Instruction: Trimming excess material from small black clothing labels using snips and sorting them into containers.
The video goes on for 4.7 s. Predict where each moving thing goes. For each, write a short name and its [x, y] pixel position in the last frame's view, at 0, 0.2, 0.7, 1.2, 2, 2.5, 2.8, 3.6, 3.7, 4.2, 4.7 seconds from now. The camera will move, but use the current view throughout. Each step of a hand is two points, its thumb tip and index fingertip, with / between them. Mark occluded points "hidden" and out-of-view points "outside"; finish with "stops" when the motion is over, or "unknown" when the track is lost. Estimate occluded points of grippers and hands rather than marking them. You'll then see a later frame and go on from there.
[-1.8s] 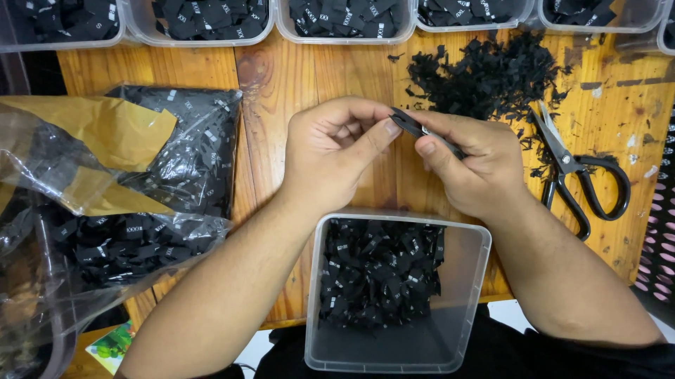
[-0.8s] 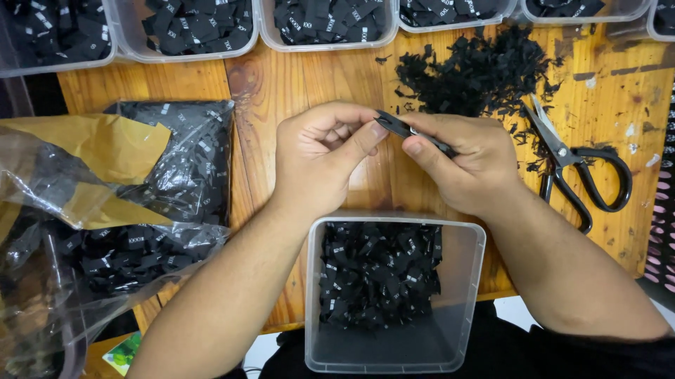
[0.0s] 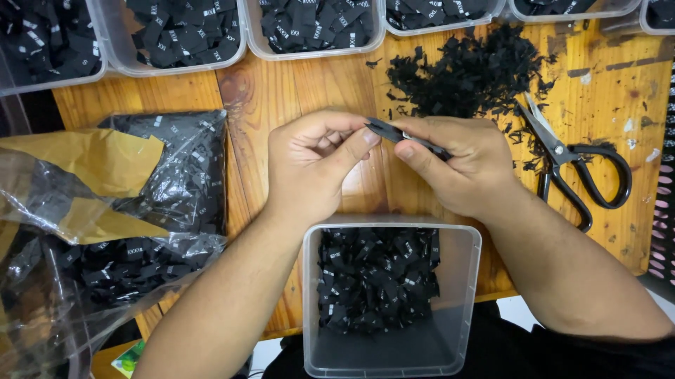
small thread snips: [405, 136] [406, 136] [411, 133] [408, 135] [417, 128] [413, 129] [411, 130] [413, 128] [415, 125] [442, 109] [450, 107]
small black clothing label: [370, 125] [372, 123] [375, 125] [372, 124] [375, 121] [376, 120] [374, 120] [377, 121] [376, 120] [391, 116] [411, 108]
left hand: [375, 136]/[370, 126] [376, 137]/[370, 127] [376, 137]/[372, 127] [376, 136]/[370, 126] [375, 133]/[371, 123] [375, 131]/[371, 120] [374, 131]/[371, 120] [375, 132]/[371, 119] [375, 130]/[372, 117] [379, 149]/[386, 108] [386, 173]/[403, 107]
right hand: [401, 148]/[388, 125] [402, 145]/[391, 124] [406, 145]/[395, 122] [403, 147]/[393, 124] [415, 133]/[406, 118] [409, 138]/[399, 118] [407, 140]/[400, 120] [411, 135]/[401, 118] [414, 133]/[405, 116] [430, 124]/[426, 93] [425, 123]/[423, 120]

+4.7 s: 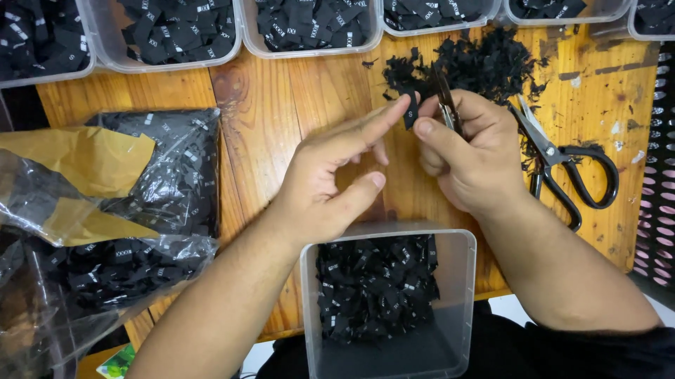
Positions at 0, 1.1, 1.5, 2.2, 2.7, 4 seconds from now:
small thread snips: [447, 107] [431, 132] [429, 131] [406, 132] stops
small black clothing label: [409, 108] [389, 142] [392, 140] [360, 113] stops
left hand: [384, 173]/[401, 107] [386, 151]/[372, 145] [387, 144]/[387, 134] [360, 124]/[357, 108] stops
right hand: [422, 123]/[420, 121] [402, 143]/[405, 143] [403, 140]/[403, 138] [403, 143]/[393, 126] [401, 141]/[393, 121] [399, 141]/[388, 123]

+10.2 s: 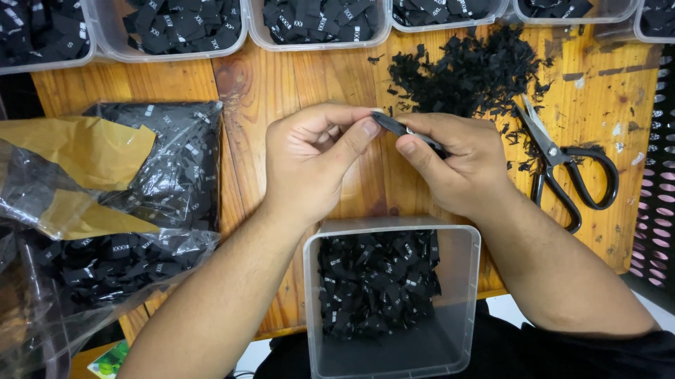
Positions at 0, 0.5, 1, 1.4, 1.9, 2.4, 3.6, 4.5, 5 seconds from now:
small thread snips: [407, 131] [408, 131] [409, 130] [428, 106] [428, 124] [417, 130] [414, 132] stops
right hand: [402, 140]/[392, 124] [405, 138]/[392, 120] [404, 138]/[391, 121] [445, 111]/[424, 137] [425, 132]/[423, 115] [411, 141]/[413, 122] [410, 142]/[410, 124] stops

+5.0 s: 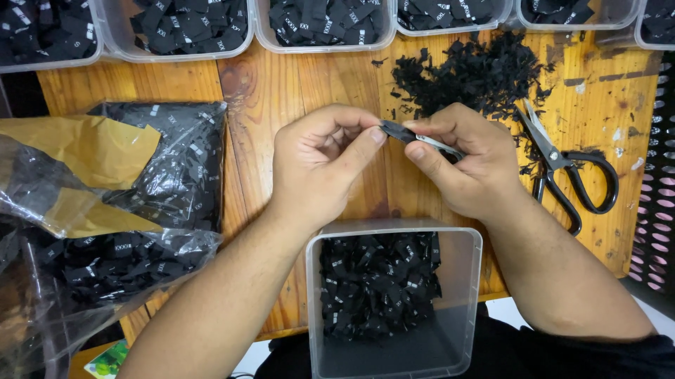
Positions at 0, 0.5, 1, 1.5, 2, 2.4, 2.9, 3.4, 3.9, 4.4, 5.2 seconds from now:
small thread snips: [418, 138] [417, 138] [436, 120] [443, 126] [443, 125] [436, 125] [433, 122] [419, 142] [429, 136] [432, 136] [456, 132]
small black clothing label: [383, 127] [381, 127] [382, 123] [195, 27] [202, 30] hidden hidden hidden hidden hidden hidden
small black clothing label: hidden hidden hidden hidden hidden hidden hidden hidden hidden [458, 300] [432, 265]
left hand: [382, 133]/[377, 125] [380, 133]/[378, 126] [380, 131]/[376, 113] [181, 47]/[180, 9] [197, 41]/[185, 16] outside [168, 81]/[186, 60] [414, 262]/[405, 293] [376, 283]/[386, 304] [458, 313]/[440, 304] [422, 269]/[436, 243]
right hand: [411, 148]/[412, 130] [410, 148]/[412, 129] [430, 126]/[429, 112] [437, 128]/[437, 116] [438, 130]/[438, 116] [432, 132]/[432, 117] [432, 131]/[431, 102] [408, 151]/[421, 131] [412, 144]/[430, 124] [417, 145]/[430, 126] [441, 127]/[432, 106]

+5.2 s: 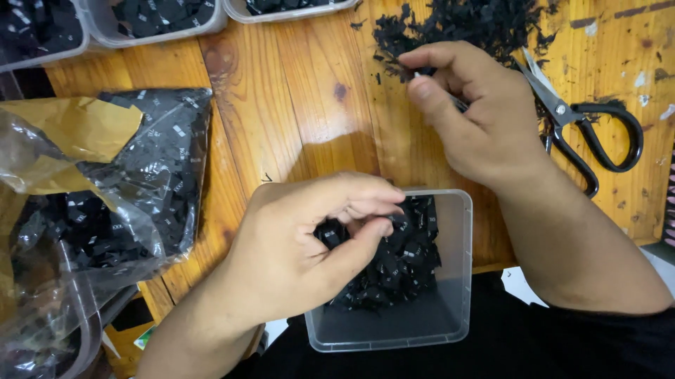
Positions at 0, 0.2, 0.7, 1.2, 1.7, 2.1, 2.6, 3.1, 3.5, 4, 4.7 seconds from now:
small thread snips: [435, 86] [459, 105] [409, 120] [423, 120] [412, 124] [409, 123] [402, 106] [409, 108] [396, 104] [398, 120] [387, 126]
small black clothing label: [395, 219] [387, 201] [367, 155] [372, 150] [361, 146] [354, 135] [352, 122] [351, 119] [356, 114] [349, 121] [346, 123]
left hand: [388, 224]/[397, 195] [375, 209]/[381, 174] [351, 159]/[356, 109] [372, 170]/[377, 143] [363, 154]/[350, 117] [355, 135]/[342, 110] [363, 140]/[349, 109] [350, 123]/[355, 107] [354, 123]/[350, 108] [343, 120]/[341, 120] [347, 124]/[344, 127]
right hand: [417, 82]/[409, 61] [437, 138]/[413, 113] [379, 151]/[383, 138] [385, 151]/[396, 142] [379, 157]/[371, 135] [384, 148]/[378, 136] [371, 126]/[378, 126] [395, 121]/[386, 113] [407, 115]/[387, 118] [396, 133]/[395, 126] [384, 137]/[383, 133]

